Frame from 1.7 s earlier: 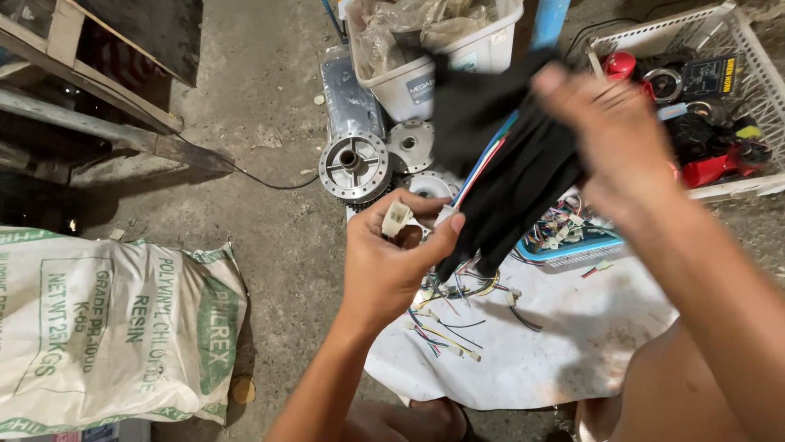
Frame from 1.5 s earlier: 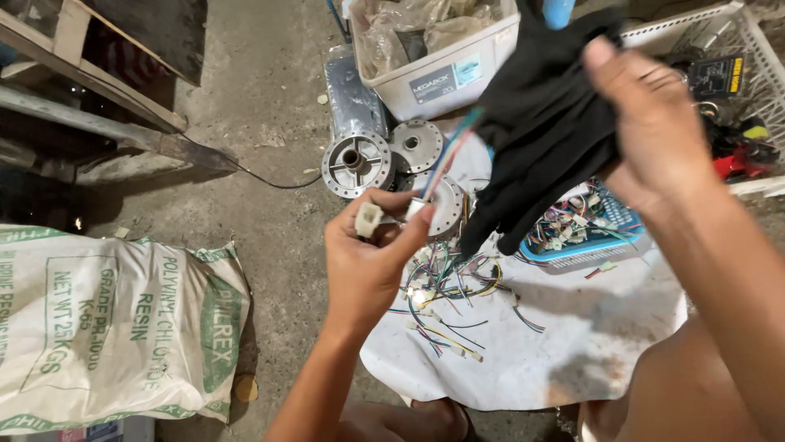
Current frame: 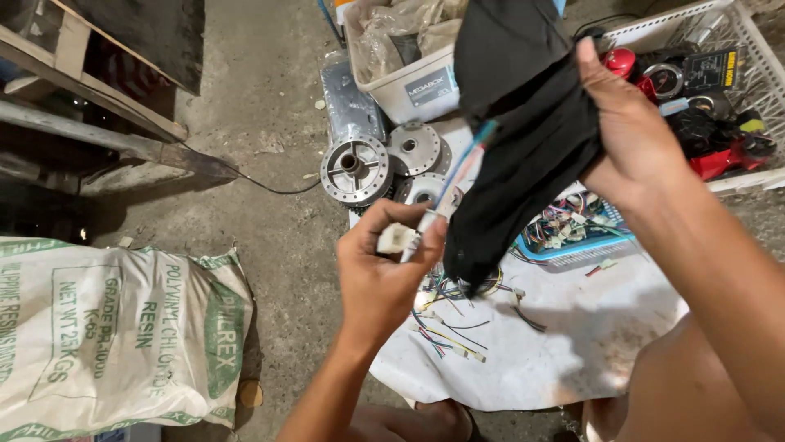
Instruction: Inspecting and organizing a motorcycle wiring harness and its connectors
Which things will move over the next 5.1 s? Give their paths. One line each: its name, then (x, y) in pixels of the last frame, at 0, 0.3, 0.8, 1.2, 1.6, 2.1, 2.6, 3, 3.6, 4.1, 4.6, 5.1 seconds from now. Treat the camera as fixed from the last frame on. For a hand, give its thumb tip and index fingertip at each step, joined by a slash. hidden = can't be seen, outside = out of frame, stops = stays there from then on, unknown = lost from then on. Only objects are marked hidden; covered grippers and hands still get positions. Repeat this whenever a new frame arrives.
black cloth: (527, 129) (473, 241) (497, 183) (475, 234) (473, 197) (510, 155) (470, 255) (553, 170) (604, 201) (628, 283) (621, 268) (534, 197)
white connector with multicolored wires: (437, 209) (435, 188) (450, 199) (451, 187) (430, 191) (459, 197) (453, 188) (472, 182) (580, 174) (558, 163) hidden hidden
white connector with multicolored wires: (394, 239) (399, 225) (415, 233) (422, 226) (405, 223) (429, 228) (424, 221) (435, 214) (528, 194) (525, 171) (534, 163) (442, 180)
left hand: (444, 230)/(434, 213) (437, 206)/(427, 195) (458, 219)/(446, 208) (455, 213)/(444, 203) (443, 207)/(432, 197) (463, 214)/(454, 205) (450, 214)/(446, 200) (467, 204)/(461, 190) (575, 198)/(565, 183) (557, 163)/(550, 179) (548, 158)/(542, 160) (440, 184)/(444, 167)
right hand: (578, 56)/(538, 66) (446, 193)/(441, 188) (525, 99)/(513, 116) (460, 180)/(457, 177) (481, 157)/(480, 165) (532, 98)/(523, 118) (465, 188)/(453, 200) (589, 102)/(562, 127) (611, 143)/(598, 153) (620, 279)/(623, 268) (610, 263)/(615, 253) (544, 176)/(531, 147)

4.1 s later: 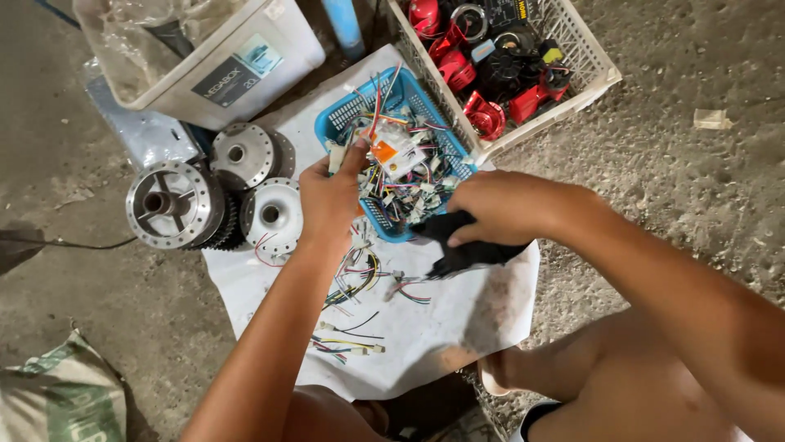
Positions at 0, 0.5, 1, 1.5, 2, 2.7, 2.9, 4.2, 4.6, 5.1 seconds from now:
black cloth: (469, 243) (455, 234) (319, 206) (278, 290) (276, 328) (292, 340) (254, 265) (259, 347) (244, 327) (282, 257)
white connector with multicolored wires: (336, 157) (352, 141) (203, 220) (154, 266) (139, 304) outside (32, 327) (116, 317) (147, 308) (4, 327)
left hand: (364, 140)/(367, 158) (360, 134)/(362, 133) (191, 233)/(209, 199) (149, 281)/(152, 242) (147, 327)/(138, 281) outside outside/(7, 296) (137, 333)/(129, 298) (167, 321)/(146, 290) (28, 331)/(6, 308)
right hand: (459, 243)/(463, 228) (442, 234)/(449, 217) (315, 183)/(295, 147) (230, 231)/(251, 260) (243, 308)/(215, 292) (262, 330)/(252, 320) (227, 240)/(220, 215) (227, 320)/(212, 313) (243, 324)/(239, 308) (271, 234)/(259, 212)

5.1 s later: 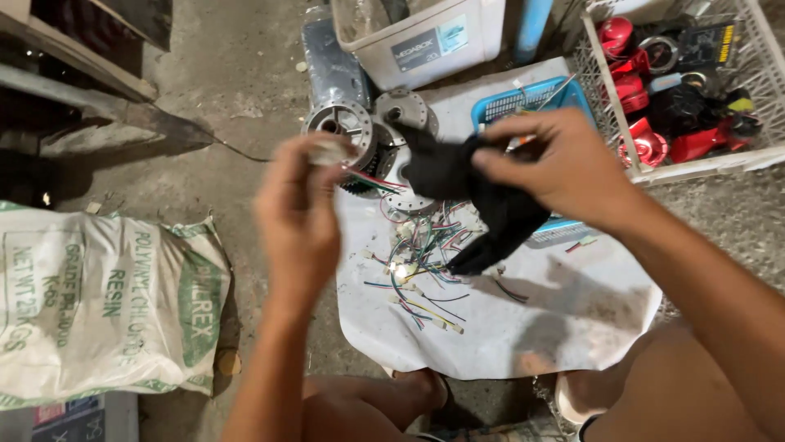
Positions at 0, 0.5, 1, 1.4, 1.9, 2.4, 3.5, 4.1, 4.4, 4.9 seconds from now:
black cloth: (481, 190) (457, 225) (476, 209) (471, 221) (462, 184) (472, 215) (473, 238) (473, 233) (462, 222) (469, 222)
white connector with multicolored wires: (331, 151) (426, 196) (440, 177) (449, 180) hidden hidden (421, 186) (433, 185) (430, 184) (442, 174)
left hand: (339, 161)/(340, 138) (429, 212)/(426, 200) (428, 199)/(439, 193) (439, 202)/(449, 210) (430, 198)/(436, 186) (427, 201)/(438, 178) (398, 192)/(404, 171) (406, 193)/(412, 169) (408, 192)/(410, 170) (426, 191)/(422, 166)
right hand: (486, 166)/(477, 147) (451, 225)/(426, 175) (489, 174)/(449, 148) (470, 194)/(439, 170) (454, 197)/(424, 109) (454, 171)/(449, 163) (456, 194)/(434, 181) (464, 195)/(443, 174) (462, 192)/(442, 176) (469, 176)/(446, 153)

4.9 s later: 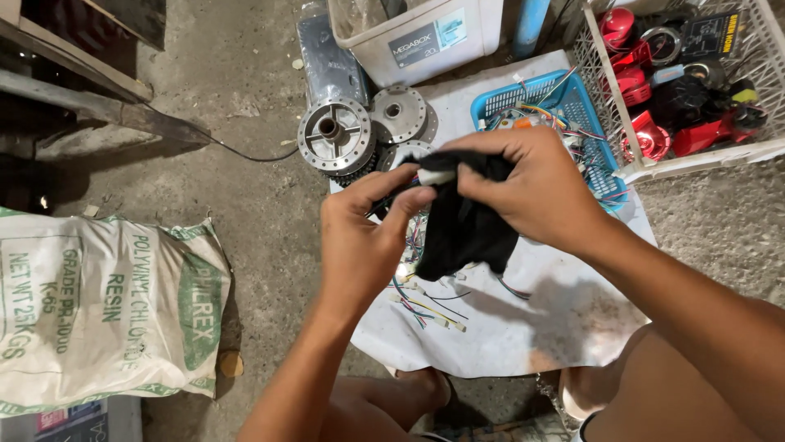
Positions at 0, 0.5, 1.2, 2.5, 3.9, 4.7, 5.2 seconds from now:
black cloth: (464, 223) (464, 235) (460, 235) (463, 227) (576, 206) (617, 238) (589, 240)
white connector with multicolored wires: (435, 176) (425, 168) (423, 173) (429, 180) (581, 136) (574, 101) hidden
left hand: (420, 193)/(415, 168) (392, 186)/(407, 155) (390, 178)/(404, 160) (416, 189)/(417, 162) (526, 165)/(536, 143) (547, 118)/(517, 103) (515, 141)/(471, 107)
right hand: (463, 177)/(439, 154) (449, 170)/(429, 183) (448, 177)/(428, 180) (456, 184)/(437, 181) (591, 142)/(573, 148) (608, 206)/(608, 205) (566, 196)/(579, 181)

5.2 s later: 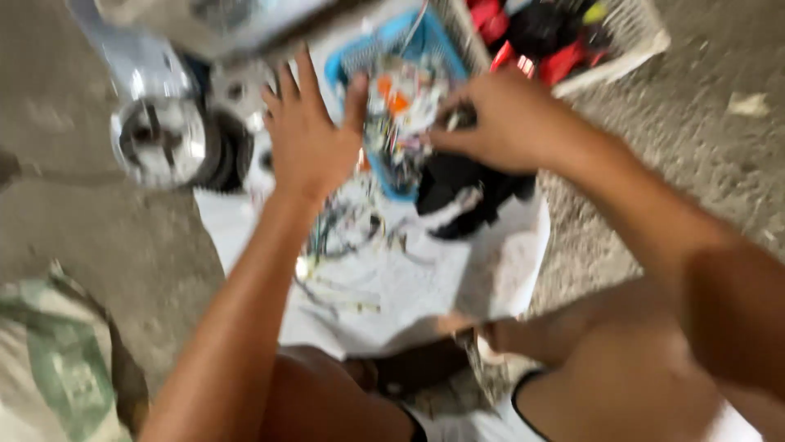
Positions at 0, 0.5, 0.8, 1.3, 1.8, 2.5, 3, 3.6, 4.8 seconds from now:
black cloth: (469, 190) (380, 200) (354, 217) (364, 199) (363, 184) (327, 193) (343, 211) (348, 208) (352, 207)
bunch of wired connectors: hidden hidden hidden hidden hidden (305, 163) (334, 154) (329, 175) (340, 155)
left hand: (364, 90)/(302, 53) (294, 209)/(268, 206) (292, 201)/(288, 198) (309, 184)/(311, 178) (300, 173)/(301, 162) (292, 212)/(292, 214) (312, 191)/(311, 170) (313, 234)/(309, 229) (326, 224)/(314, 217)
right hand: (434, 147)/(446, 123) (322, 172)/(354, 172) (339, 193)/(352, 186) (338, 176)/(337, 168) (323, 185)/(307, 154) (316, 171)/(315, 167) (326, 165)/(328, 178) (329, 196)/(335, 192) (340, 168)/(362, 182)

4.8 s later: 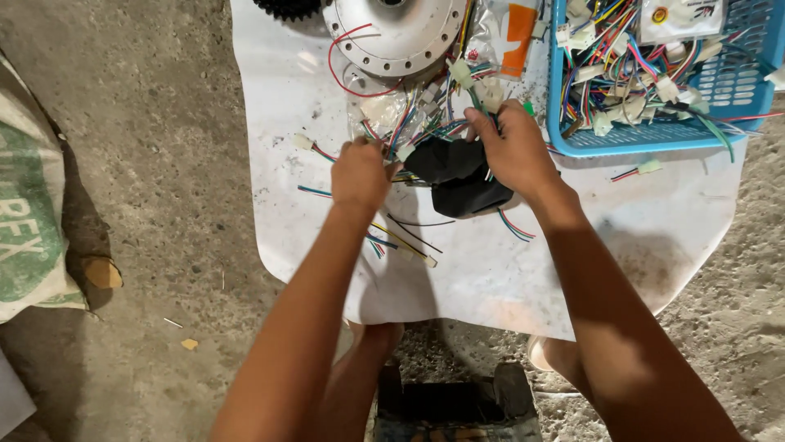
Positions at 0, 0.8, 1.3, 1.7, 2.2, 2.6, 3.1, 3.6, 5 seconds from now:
black cloth: (456, 174) (587, 254) (600, 422) (610, 395) (534, 405) (625, 289) outside outside outside
bunch of wired connectors: (472, 92) (548, 59) outside outside (354, 163) (259, 124) hidden outside hidden
left hand: (394, 170)/(380, 153) (503, 131)/(479, 109) outside/(662, 290) outside unknown
right hand: (465, 113)/(482, 144) (556, 139)/(626, 182) (725, 297)/(709, 346) (725, 261)/(667, 308) (526, 339)/(486, 277) (745, 224)/(686, 145) unknown

